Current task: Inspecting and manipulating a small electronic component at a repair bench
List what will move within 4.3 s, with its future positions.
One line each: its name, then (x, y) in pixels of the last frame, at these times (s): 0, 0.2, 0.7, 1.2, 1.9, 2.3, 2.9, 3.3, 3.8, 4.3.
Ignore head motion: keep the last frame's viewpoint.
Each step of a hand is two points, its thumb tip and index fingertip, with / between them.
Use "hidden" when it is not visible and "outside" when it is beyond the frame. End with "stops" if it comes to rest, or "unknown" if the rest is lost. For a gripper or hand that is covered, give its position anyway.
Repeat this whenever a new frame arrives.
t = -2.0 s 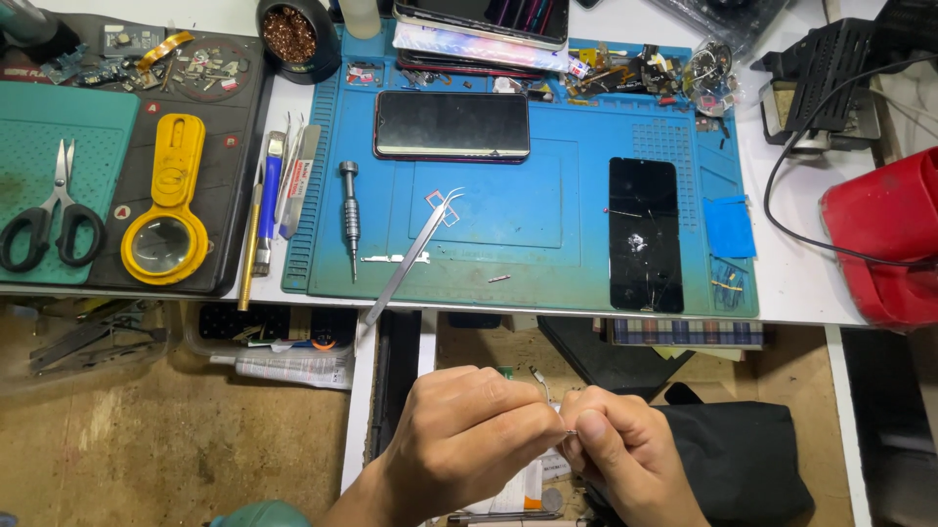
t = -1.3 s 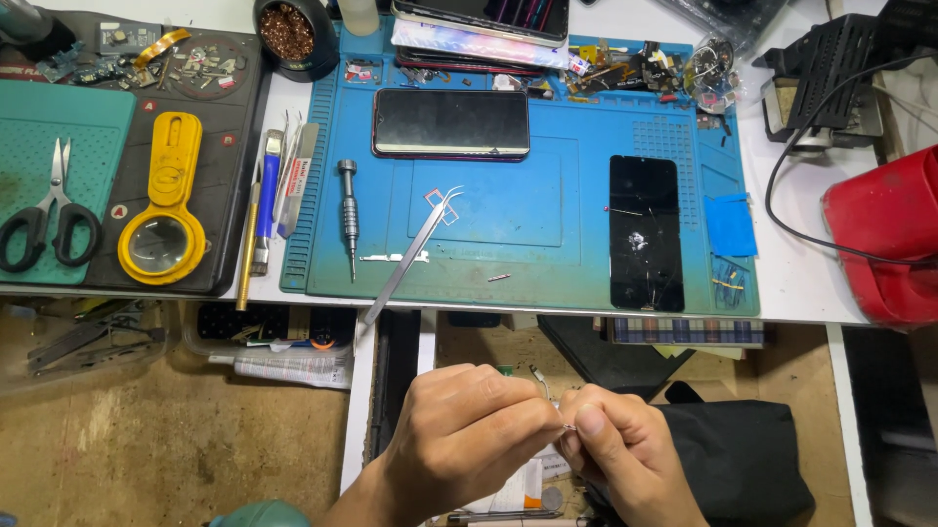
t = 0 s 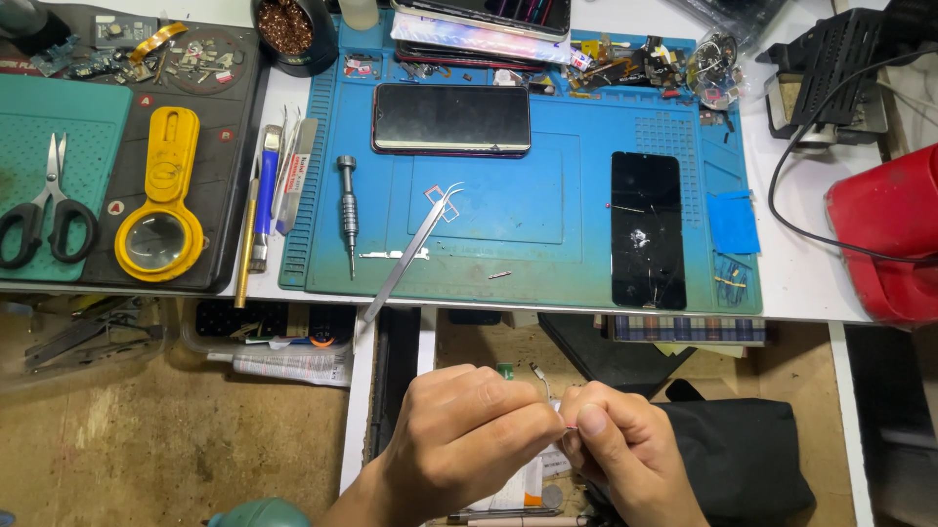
tiny electronic component: (569, 429) (569, 429) (567, 421) (567, 421) (564, 418) (562, 415) (562, 415) (573, 410) (576, 397) (585, 388)
left hand: (549, 411)/(548, 425) (546, 415)/(546, 422) (540, 411)/(548, 414) (547, 409)/(546, 416) (553, 416)/(549, 411) (550, 417)/(539, 411) (557, 417)/(544, 411) (550, 406)/(527, 406) stops
right hand: (586, 409)/(573, 453) (585, 410)/(571, 447) (580, 408)/(573, 442) (579, 408)/(570, 441) (586, 404)/(563, 425) (569, 413)/(582, 409) (576, 420)/(579, 415) (576, 408)/(589, 404) (581, 398)/(593, 396) (594, 389)/(602, 390)

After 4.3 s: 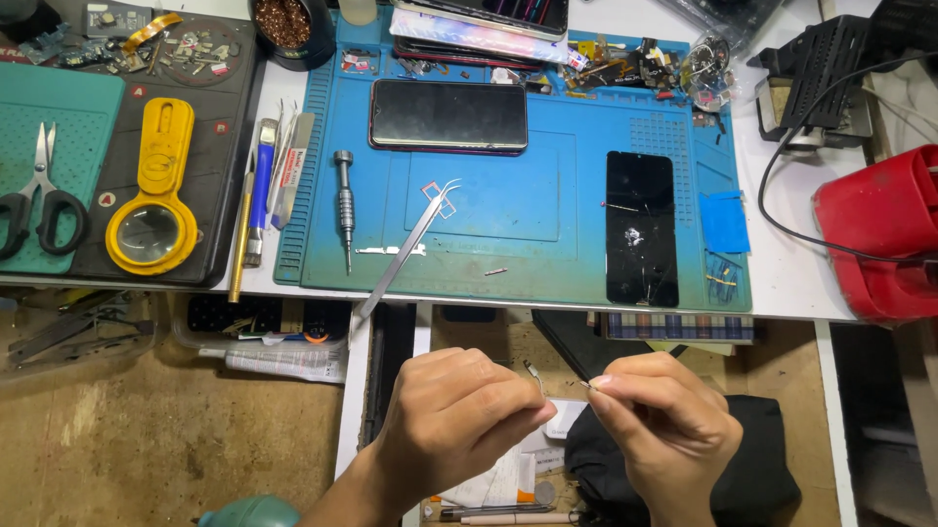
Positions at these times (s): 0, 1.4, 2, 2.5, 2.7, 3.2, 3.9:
tiny electronic component: (583, 384) (593, 398) (559, 427) (557, 427) stops
left hand: (554, 402)/(532, 404) (549, 403)/(539, 395) (554, 438)/(555, 417) (552, 431)/(552, 417) (551, 429)/(551, 418) (551, 429)/(547, 417) (547, 437)/(545, 422)
right hand: (592, 385)/(601, 386) (594, 393)/(603, 394) (567, 427)/(568, 422) (564, 429)/(566, 421) (563, 427)/(565, 421) (560, 429)/(563, 422) (555, 433)/(557, 425)

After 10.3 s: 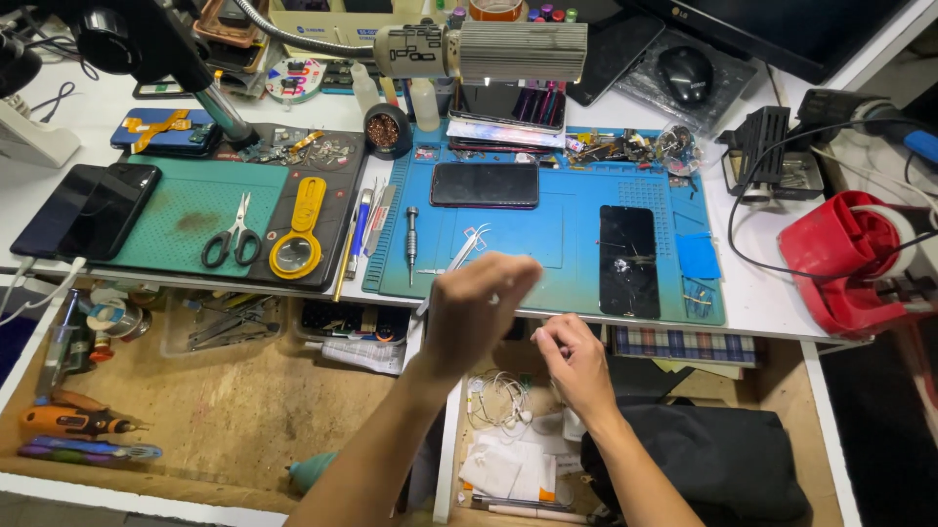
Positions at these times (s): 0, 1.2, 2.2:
left hand: (536, 281)/(544, 280) (511, 272)/(511, 270) (500, 268)/(500, 267)
right hand: (540, 332)/(535, 341) (562, 295)/(550, 296) (562, 293)/(550, 297)

